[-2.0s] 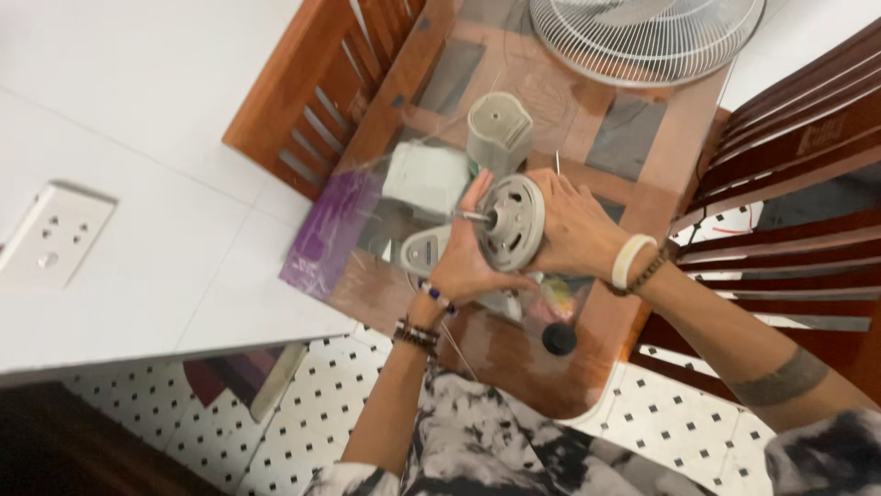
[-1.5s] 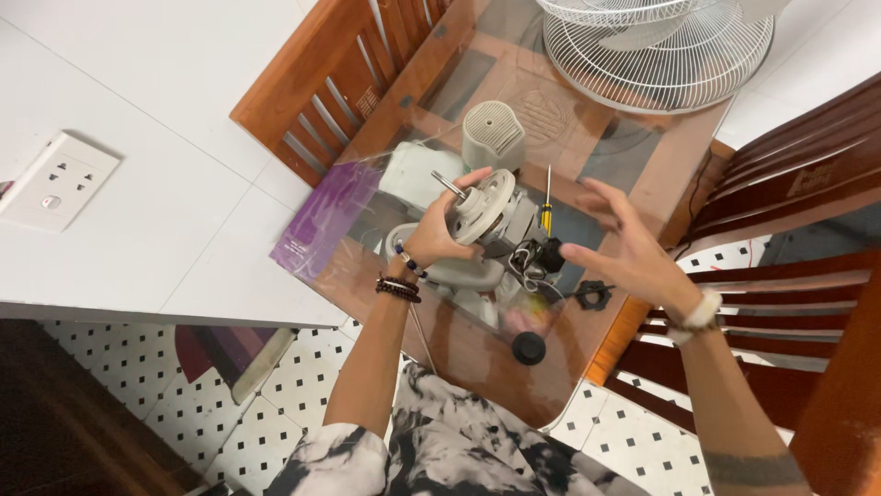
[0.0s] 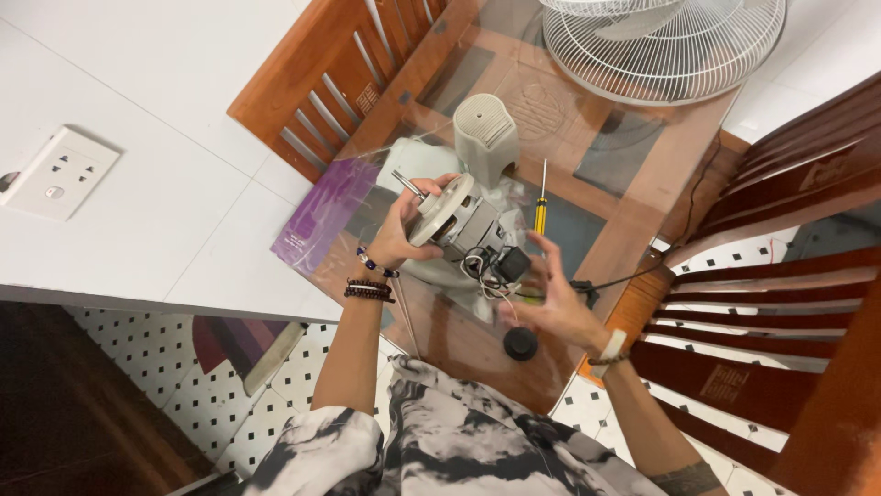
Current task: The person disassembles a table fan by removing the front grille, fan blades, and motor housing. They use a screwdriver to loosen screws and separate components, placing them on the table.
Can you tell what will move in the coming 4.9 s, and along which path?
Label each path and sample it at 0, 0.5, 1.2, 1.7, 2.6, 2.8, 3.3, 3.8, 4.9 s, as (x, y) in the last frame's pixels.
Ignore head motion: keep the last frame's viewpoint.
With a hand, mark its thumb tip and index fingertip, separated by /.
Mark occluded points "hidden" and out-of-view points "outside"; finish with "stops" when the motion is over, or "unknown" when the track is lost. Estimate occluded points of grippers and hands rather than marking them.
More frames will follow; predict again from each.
grey fan motor with attached base: (461, 234) (420, 211) (452, 225) (467, 228) (463, 236) (465, 239) (474, 254) (452, 240) (439, 233)
left hand: (439, 255)/(438, 192) (400, 214)/(388, 156) (372, 176)/(389, 179) (416, 148)/(419, 156) (393, 177)/(393, 168) (393, 185)/(392, 176) (407, 196)/(385, 212) (377, 194)/(376, 195) (371, 188)/(362, 173)
right hand: (511, 302)/(533, 236) (495, 215)/(481, 217) (542, 229)/(519, 236) (549, 240)/(531, 242) (564, 260)/(542, 269) (564, 260)/(544, 269) (571, 267)/(551, 276) (545, 249)/(529, 261) (524, 234)/(509, 255)

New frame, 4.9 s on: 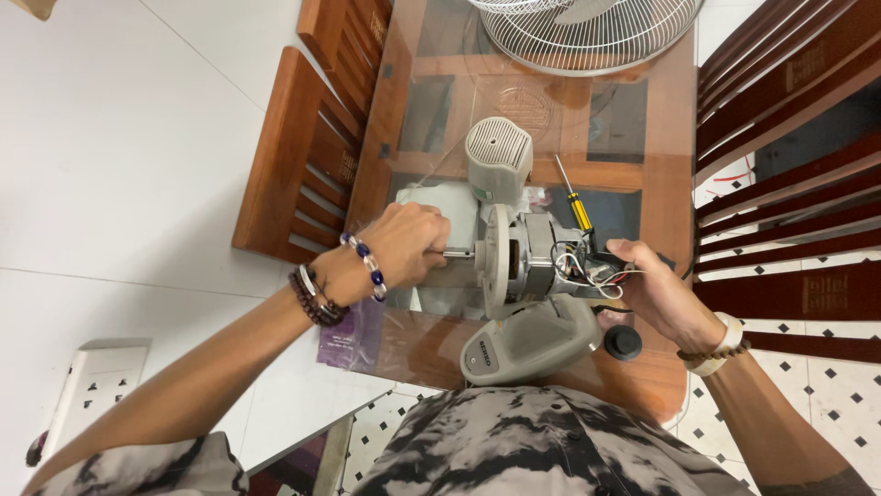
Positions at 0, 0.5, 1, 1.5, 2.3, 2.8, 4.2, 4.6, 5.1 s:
grey fan motor with attached base: (530, 276) (527, 279) (536, 280) (543, 293) (549, 289) (553, 297) (519, 248) (517, 239) (513, 239)
left hand: (441, 261)/(427, 251) (430, 259)/(431, 248) (407, 206)/(450, 254) (450, 280)/(446, 303) (466, 266)/(472, 277) (479, 306)/(474, 309) (436, 220)/(434, 219) (429, 209)/(425, 210) (428, 213)/(429, 210)
right hand: (614, 241)/(604, 267) (615, 247)/(598, 266) (632, 251)/(613, 268) (632, 258)/(614, 283) (633, 255)/(622, 278) (634, 257)/(623, 288) (581, 188)/(566, 206) (574, 175)/(562, 197) (576, 178)/(564, 198)

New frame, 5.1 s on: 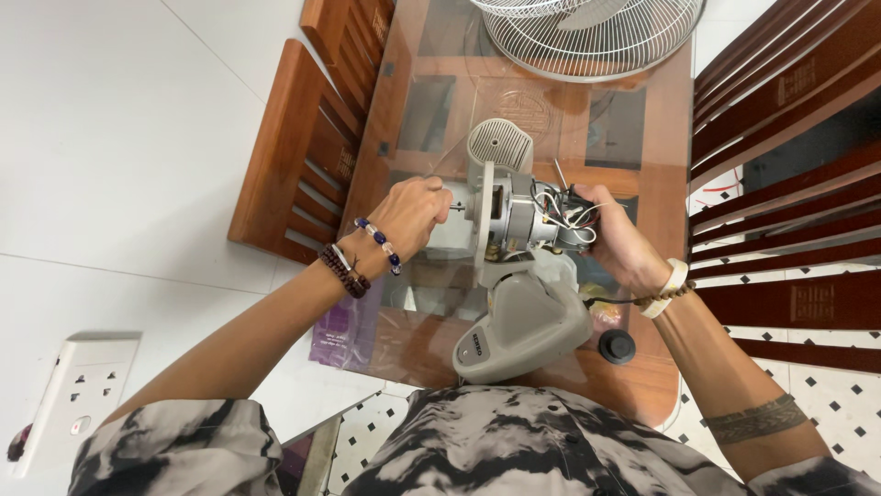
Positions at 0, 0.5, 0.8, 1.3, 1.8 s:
grey fan motor with attached base: (518, 245) (515, 256) (499, 271) (481, 272) (479, 237)
left hand: (433, 216)/(434, 214) (468, 286)/(459, 208) (463, 294)/(464, 224) (461, 299)/(440, 216) (513, 275)/(421, 208)
right hand: (583, 187)/(570, 206) (587, 212)/(569, 229) (566, 245)/(549, 263) (542, 236)/(534, 243) (516, 177)/(495, 182)

